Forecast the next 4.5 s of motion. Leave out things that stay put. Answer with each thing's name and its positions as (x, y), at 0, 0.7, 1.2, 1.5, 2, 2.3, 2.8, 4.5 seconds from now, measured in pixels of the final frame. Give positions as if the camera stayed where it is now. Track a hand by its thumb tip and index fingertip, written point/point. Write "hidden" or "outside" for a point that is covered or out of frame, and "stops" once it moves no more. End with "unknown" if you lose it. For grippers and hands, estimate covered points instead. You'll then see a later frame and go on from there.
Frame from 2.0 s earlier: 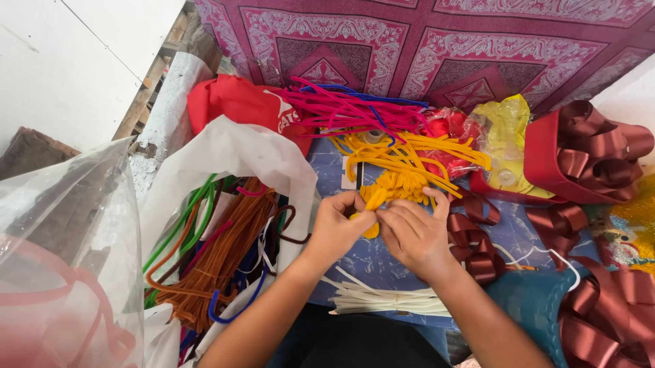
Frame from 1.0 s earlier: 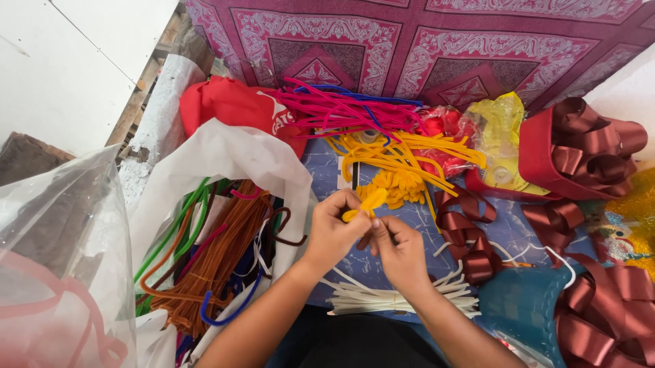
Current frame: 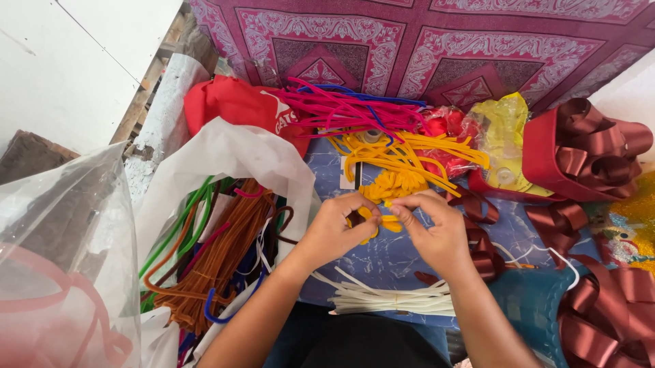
yellow pipe cleaner folded into petals: (381, 218) (381, 205) (381, 212) (380, 204) (377, 207) (377, 214) (373, 223) (370, 222)
left hand: (379, 219)/(381, 214) (378, 213)/(378, 214) (379, 219)/(377, 215) (381, 211)/(381, 216) (371, 210)/(375, 215) (382, 222)/(380, 223) (375, 231)/(372, 232) (369, 225)/(362, 234)
right hand: (393, 208)/(392, 206) (388, 218)/(384, 220) (392, 221)/(390, 215) (388, 221)/(386, 219) (389, 218)/(386, 214) (395, 215)/(392, 211) (384, 230)/(380, 227) (373, 238)/(376, 230)

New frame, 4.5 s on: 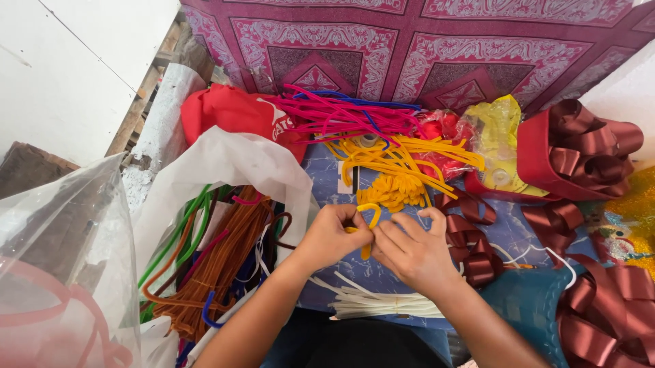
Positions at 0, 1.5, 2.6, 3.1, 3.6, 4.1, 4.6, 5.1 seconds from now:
yellow pipe cleaner folded into petals: (367, 225) (344, 201) (378, 223) (367, 225) (367, 227) (370, 229) stops
left hand: (367, 228)/(360, 237) (345, 203)/(343, 211) (381, 235)/(381, 227) (375, 228)/(372, 230) (376, 230)/(371, 235) (373, 234)/(371, 239) (375, 238)/(364, 243) (371, 244)/(355, 243)

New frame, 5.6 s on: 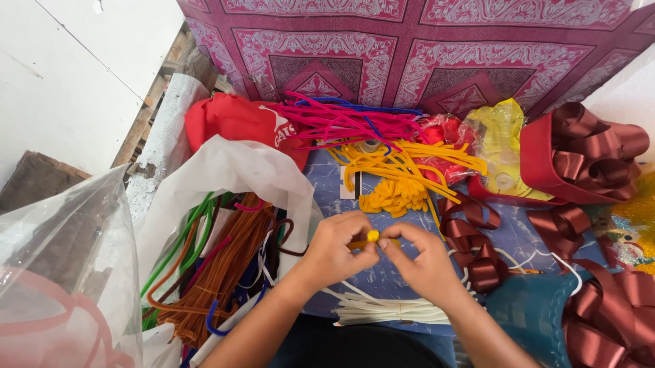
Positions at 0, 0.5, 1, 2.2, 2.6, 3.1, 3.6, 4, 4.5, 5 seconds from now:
yellow pipe cleaner folded into petals: (372, 238) (370, 244) (365, 242) (376, 234) (374, 235) (374, 228) (374, 218) (386, 221) (382, 232) (385, 238)
left hand: (373, 244)/(362, 246) (371, 246)/(372, 263) (372, 248)/(367, 259) (380, 238)/(373, 235) (377, 234)/(384, 230) (381, 227)/(386, 222) (369, 221)/(369, 218) (378, 229)/(380, 226) (383, 238)/(381, 240) (388, 248)/(387, 239)
right hand: (382, 244)/(380, 251) (383, 251)/(378, 247) (375, 251)/(380, 248) (390, 240)/(385, 247) (392, 235)/(388, 231) (395, 231)/(387, 224) (401, 231)/(399, 230) (379, 243)/(375, 239) (396, 237)/(394, 230) (398, 237)/(396, 235)

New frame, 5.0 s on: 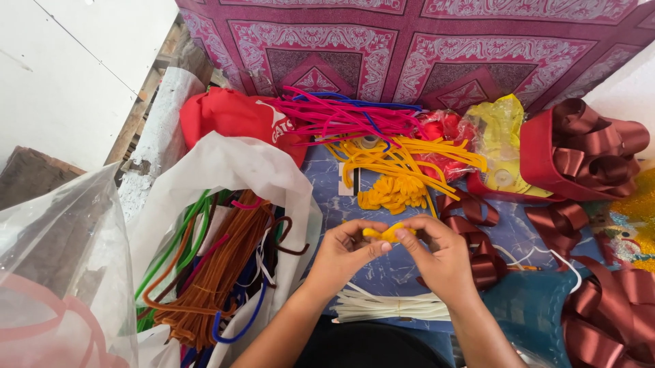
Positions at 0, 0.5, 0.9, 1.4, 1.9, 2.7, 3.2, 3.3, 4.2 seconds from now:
yellow pipe cleaner folded into petals: (385, 234) (393, 239) (395, 237) (385, 225) (385, 233) (394, 235) (388, 245) (390, 246) (396, 242)
left hand: (388, 244)/(387, 235) (387, 243)/(385, 251) (391, 247)/(385, 255) (385, 232)/(385, 248) (388, 240)/(384, 256) (398, 248)/(384, 266) (389, 262)/(384, 273) (391, 258)/(381, 273) (401, 256)/(387, 271)
right hand: (397, 234)/(396, 231) (398, 240)/(399, 242) (395, 239)/(396, 240) (402, 231)/(397, 220) (398, 238)/(397, 245) (397, 241)/(393, 242) (389, 254)/(387, 256) (388, 252)/(387, 256) (392, 226)/(391, 240)

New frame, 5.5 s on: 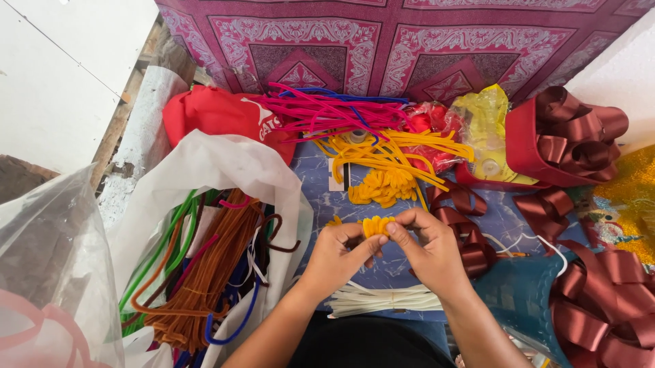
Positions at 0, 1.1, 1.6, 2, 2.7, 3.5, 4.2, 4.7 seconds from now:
yellow pipe cleaner folded into petals: (378, 227) (375, 222) (372, 229) (367, 228) (362, 226) (366, 235) (374, 218) (354, 230)
left hand: (385, 235)/(383, 252) (374, 231)/(372, 227) (378, 233)/(379, 238) (374, 231)/(374, 237) (371, 225)/(370, 224) (364, 222)/(370, 216) (373, 211)/(373, 221) (344, 229)/(350, 230)
right hand: (390, 226)/(387, 231) (382, 230)/(379, 238) (377, 241)/(384, 252) (378, 240)/(377, 246) (379, 235)/(381, 224) (382, 234)/(377, 232) (389, 214)/(379, 211) (371, 217)/(370, 211)

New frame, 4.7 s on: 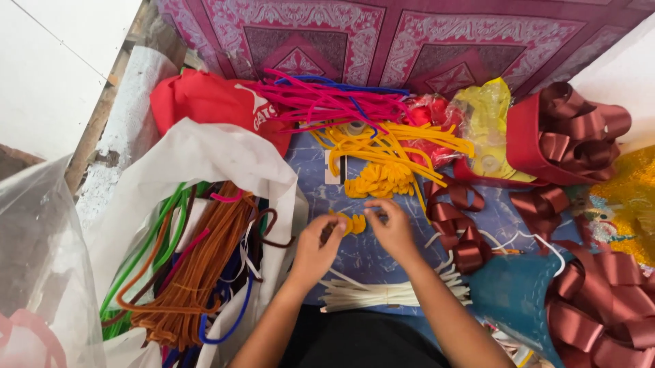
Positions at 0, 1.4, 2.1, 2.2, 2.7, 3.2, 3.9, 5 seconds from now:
long yellow pipe cleaner: hidden (383, 183) (419, 205) (420, 204) (409, 177) (386, 172) (416, 194) (385, 232)
left hand: (341, 222)/(346, 223) (339, 194)/(354, 202) (348, 253)/(339, 270) (349, 251)/(336, 269) (358, 221)/(366, 222) (369, 224)/(377, 233) (367, 233)/(371, 243) (343, 251)/(338, 259)
right hand: (367, 210)/(367, 204) (424, 171)/(420, 170) (497, 158)/(485, 150) (499, 154)/(491, 148) (392, 216)/(389, 213) (370, 226)/(371, 223) (366, 228)/(365, 223) (422, 218)/(421, 213)

